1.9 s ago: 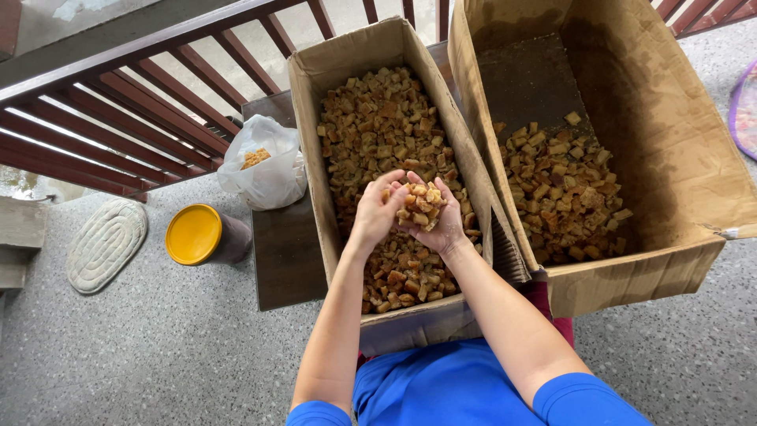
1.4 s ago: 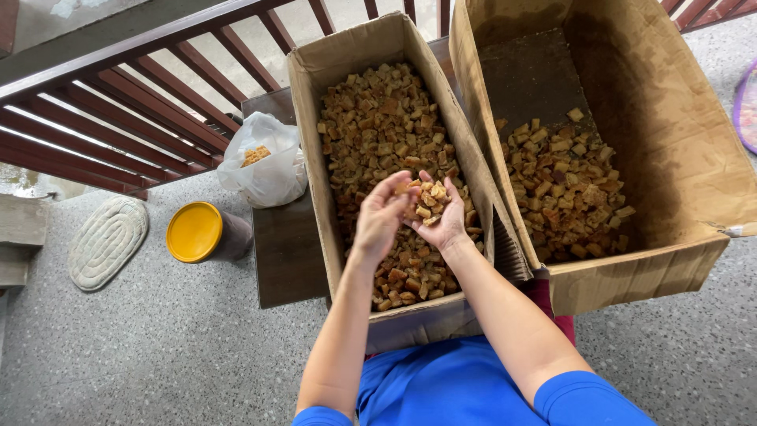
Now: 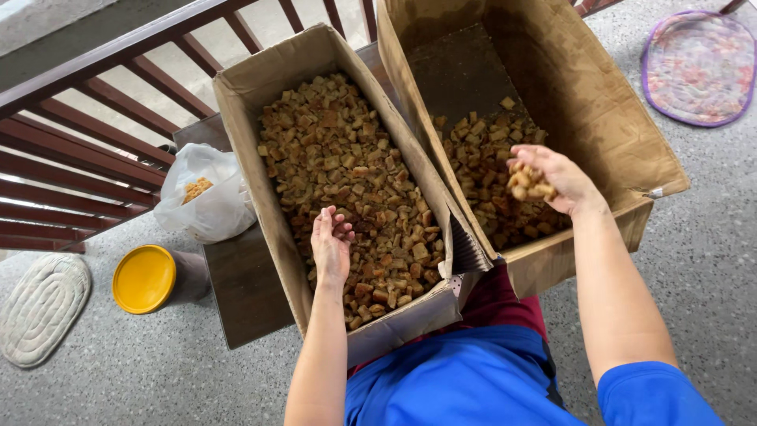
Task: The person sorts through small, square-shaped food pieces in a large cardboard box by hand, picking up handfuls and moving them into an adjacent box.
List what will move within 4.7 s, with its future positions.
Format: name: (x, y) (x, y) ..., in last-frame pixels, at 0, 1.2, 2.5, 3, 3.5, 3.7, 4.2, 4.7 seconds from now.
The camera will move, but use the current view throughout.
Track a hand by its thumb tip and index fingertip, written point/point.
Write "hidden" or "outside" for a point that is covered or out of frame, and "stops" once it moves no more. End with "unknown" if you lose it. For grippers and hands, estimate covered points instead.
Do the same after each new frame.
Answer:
handful of golden-brown food cubes: hidden hidden (340, 229) (359, 230) (355, 229) (356, 231) (367, 218) (379, 213)
left hand: (322, 212)/(332, 210) (357, 181)/(315, 164) (322, 219)/(340, 207) (334, 220)/(342, 207) (327, 222)/(331, 203) (329, 219)/(342, 208) (305, 219)/(321, 208) (323, 233)/(314, 211)
right hand: (525, 152)/(512, 151) (404, 185)/(399, 192) (388, 186)/(373, 193) (370, 196)/(351, 204) (366, 194)/(344, 208) (361, 199)/(343, 212) (388, 184)/(357, 194) (392, 187)/(369, 191)

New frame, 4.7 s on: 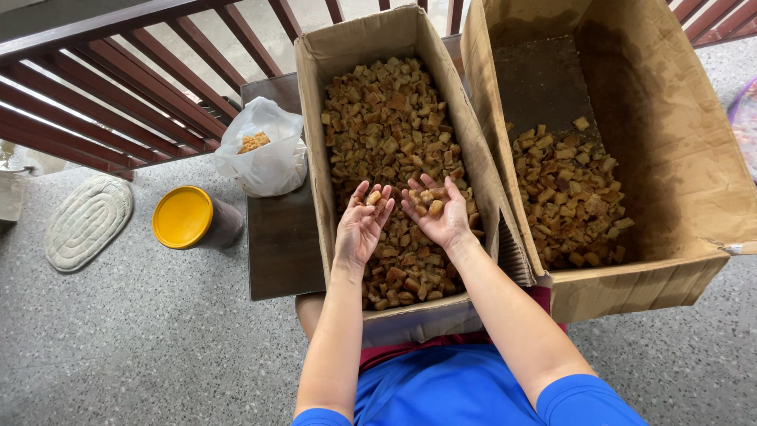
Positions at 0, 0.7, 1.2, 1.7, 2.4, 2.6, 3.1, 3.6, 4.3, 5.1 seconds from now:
handful of golden-brown food cubes: (428, 201) (426, 204) (426, 203) (444, 194) (438, 197) (434, 201) (428, 199) (423, 201) (422, 201) (429, 202)
left hand: (371, 207)/(366, 183) (425, 194)/(428, 183) (375, 171)/(396, 168) (398, 214)/(385, 192) (382, 232)/(381, 223) (397, 204)/(401, 187) (400, 185)/(403, 167) (397, 175)/(398, 158) (378, 172)/(395, 161) (423, 195)/(425, 180)
right hand: (449, 177)/(423, 176) (448, 174)/(414, 179) (447, 173)/(412, 172) (464, 176)/(442, 166) (462, 174)/(437, 164) (460, 174)/(427, 165) (457, 174)/(423, 166) (449, 174)/(415, 171) stops

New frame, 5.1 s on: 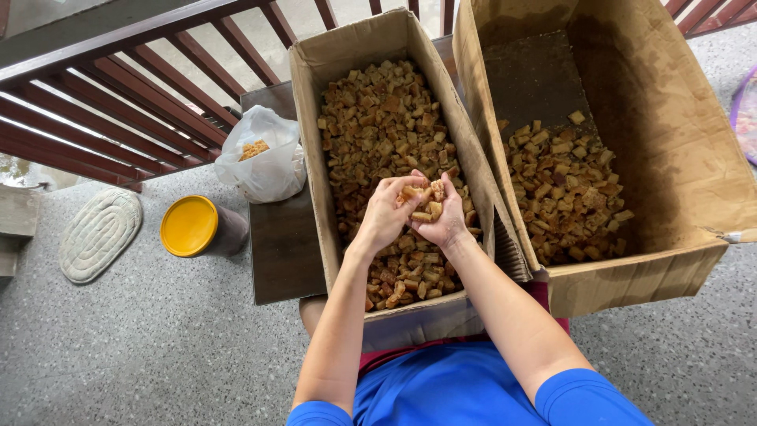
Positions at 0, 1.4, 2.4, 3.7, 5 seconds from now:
handful of golden-brown food cubes: (426, 201) (427, 195) (428, 197) (447, 188) hidden
left hand: (417, 195)/(419, 179) (374, 207)/(373, 194) (376, 232)/(381, 212) (365, 203)/(362, 194) (383, 223)/(385, 205)
right hand: (446, 175)/(415, 171) (453, 173)/(425, 168) (456, 173)/(428, 168) (467, 161)/(445, 159) (441, 182)/(437, 182)

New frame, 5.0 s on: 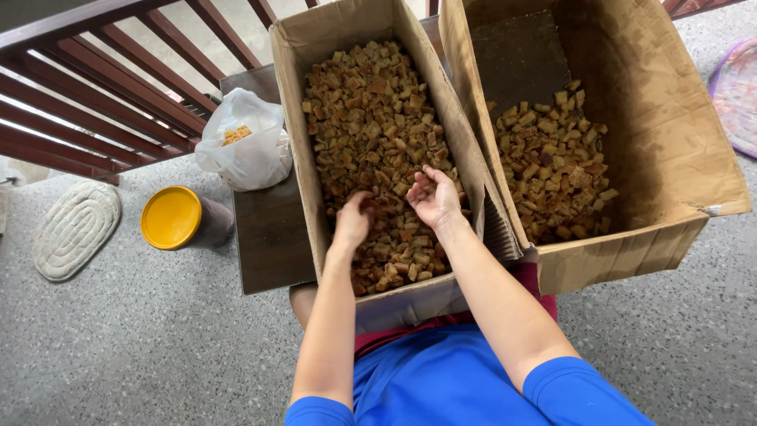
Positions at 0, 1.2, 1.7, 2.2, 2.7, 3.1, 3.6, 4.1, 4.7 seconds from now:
handful of golden-brown food cubes: hidden (420, 189) (406, 190) (404, 184) (406, 186) (409, 185) (411, 183) (401, 191) (405, 186)
left hand: (371, 209)/(374, 192) (384, 228)/(385, 218) (376, 181)/(379, 166) (339, 191)/(343, 175) (343, 194)/(344, 185) (348, 193)/(350, 187) (350, 191)/(354, 182) (376, 166)/(378, 155) (357, 163)/(365, 157)
right hand: (429, 166)/(425, 166) (427, 165)/(420, 170) (423, 160)/(398, 167) (428, 153)/(396, 155) (425, 157)/(396, 164) (424, 156)/(403, 161) (427, 157)/(406, 159) (420, 159)/(385, 161) (432, 159)/(396, 158)

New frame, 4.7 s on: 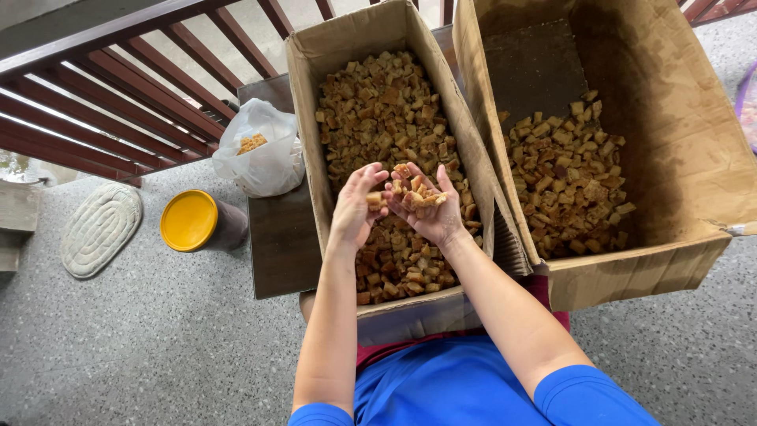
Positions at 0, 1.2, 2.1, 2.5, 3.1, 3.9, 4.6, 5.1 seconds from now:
handful of golden-brown food cubes: (418, 193) (421, 190) (433, 188) (420, 191) (426, 188) (429, 186) (436, 188) (423, 191)
left hand: (370, 169)/(379, 164) (368, 173)/(369, 163) (386, 243)/(387, 229) (413, 205)/(416, 184) (419, 207)/(419, 173) (370, 190)/(366, 181) (393, 266)/(387, 240) (381, 200)/(385, 196)
right hand: (446, 166)/(410, 165) (440, 166)/(413, 163) (455, 165)/(433, 164) (438, 166)/(406, 163) (452, 165)/(412, 168) (455, 166)/(425, 158) (461, 168)/(434, 161) (447, 169)/(415, 164)

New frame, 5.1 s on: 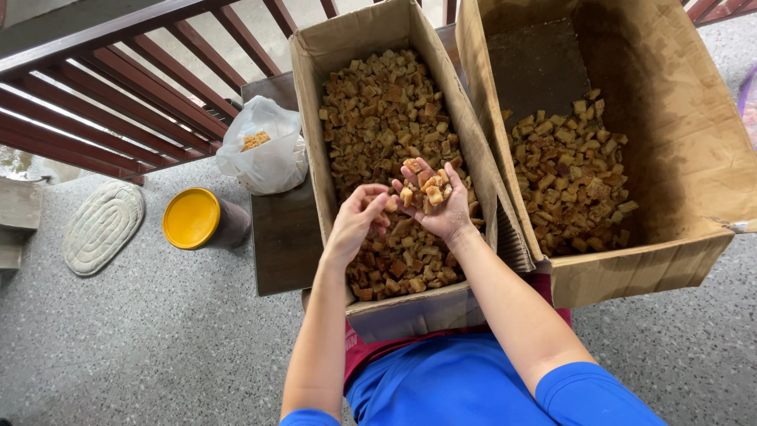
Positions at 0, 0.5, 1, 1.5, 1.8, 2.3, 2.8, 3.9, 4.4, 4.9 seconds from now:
left hand: (384, 196)/(388, 192) (380, 165)/(380, 147) (394, 168)/(398, 157) (374, 196)/(366, 181) (401, 262)/(383, 231) (389, 273)/(386, 249) (406, 208)/(399, 184) (401, 179)/(406, 161) (409, 172)/(416, 157) (403, 176)/(413, 149)
right hand: (450, 165)/(419, 160) (445, 163)/(415, 158) (437, 163)/(402, 163) (455, 157)/(432, 156) (457, 160)/(438, 156) (453, 163)/(434, 161) (453, 167)/(425, 158) stops

